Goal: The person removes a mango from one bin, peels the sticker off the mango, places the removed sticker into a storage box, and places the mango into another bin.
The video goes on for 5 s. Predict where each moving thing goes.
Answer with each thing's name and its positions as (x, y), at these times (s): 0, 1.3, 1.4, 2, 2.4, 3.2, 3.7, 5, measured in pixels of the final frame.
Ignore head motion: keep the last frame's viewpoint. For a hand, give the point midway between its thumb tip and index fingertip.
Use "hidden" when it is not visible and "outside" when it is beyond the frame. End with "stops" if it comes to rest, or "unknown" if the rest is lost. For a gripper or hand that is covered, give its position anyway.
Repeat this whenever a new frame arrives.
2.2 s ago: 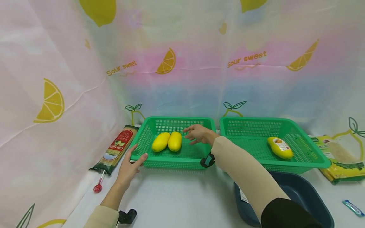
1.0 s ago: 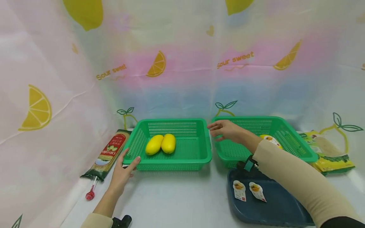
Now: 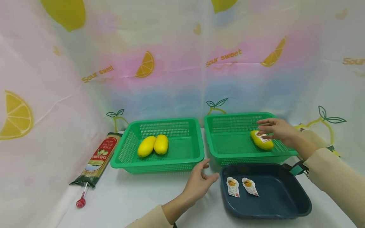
yellow mango: (262, 141) (262, 141) (262, 141) (262, 141) (262, 141) (262, 141) (259, 140) (261, 133)
white fruit sticker: (262, 136) (262, 136) (262, 136) (262, 136) (262, 136) (262, 136) (258, 136) (259, 129)
left hand: (211, 167) (220, 147) stops
right hand: (256, 124) (255, 110) (254, 111) (252, 115) (253, 124) (255, 134) (253, 136) (255, 127)

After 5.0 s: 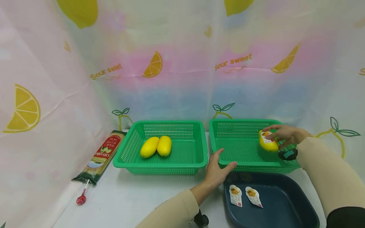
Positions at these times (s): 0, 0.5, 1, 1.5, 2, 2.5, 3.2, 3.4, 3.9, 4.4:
yellow mango: (268, 141) (267, 134) (262, 130) (254, 133) (239, 150) (222, 179) (197, 204) (195, 203) stops
white fruit sticker: (267, 137) (266, 130) (261, 126) (254, 129) (237, 146) (220, 174) (195, 201) (193, 200) (192, 199) (191, 199)
left hand: (226, 155) (226, 154) (223, 152) (218, 154) (214, 169) (196, 178) (185, 187) (184, 188) (188, 197) (187, 196)
right hand: (262, 134) (261, 128) (256, 123) (247, 126) (231, 142) (212, 170) (188, 196) (185, 196) stops

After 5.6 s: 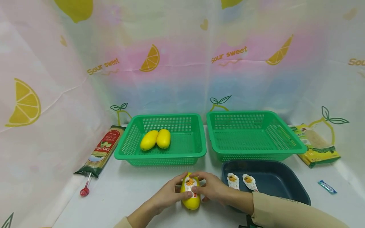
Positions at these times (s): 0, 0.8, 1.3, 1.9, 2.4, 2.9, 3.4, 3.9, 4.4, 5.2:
white fruit sticker: (191, 187) (192, 184) (193, 185) (193, 184) (192, 184) (193, 184) (192, 183) (192, 181) (192, 181) (195, 180)
right hand: (188, 183) (192, 181) (193, 183) (194, 183) (193, 181) (192, 181) (193, 177) (193, 177) (193, 176) (198, 173)

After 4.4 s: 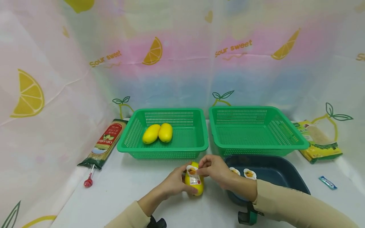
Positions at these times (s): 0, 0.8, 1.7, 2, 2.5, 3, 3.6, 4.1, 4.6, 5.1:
white fruit sticker: (193, 175) (197, 174) (267, 174) stops
right hand: (195, 170) (200, 168) (267, 168) (266, 169) (266, 172) (266, 174) (265, 171) (266, 169) (257, 161) (221, 164)

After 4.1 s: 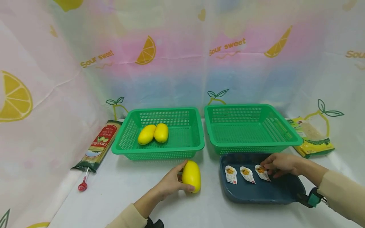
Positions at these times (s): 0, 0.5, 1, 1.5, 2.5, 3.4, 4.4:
left hand: (187, 174) (188, 174) (189, 173) (187, 173) (159, 163) (119, 150) (124, 144)
right hand: (261, 167) (252, 159) (217, 163) (191, 166) (185, 170) stops

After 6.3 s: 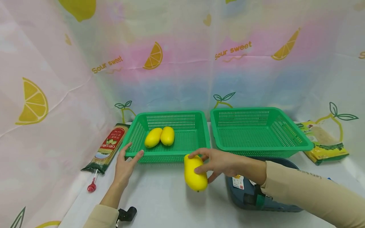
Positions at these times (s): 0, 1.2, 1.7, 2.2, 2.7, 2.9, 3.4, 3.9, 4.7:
yellow mango: (196, 172) (187, 127) (186, 115) (184, 111) (184, 117) (184, 120) (184, 125) (184, 128) (180, 134)
right hand: (189, 165) (181, 120) (180, 107) (179, 104) (179, 111) (179, 114) (179, 119) (179, 122) (178, 123)

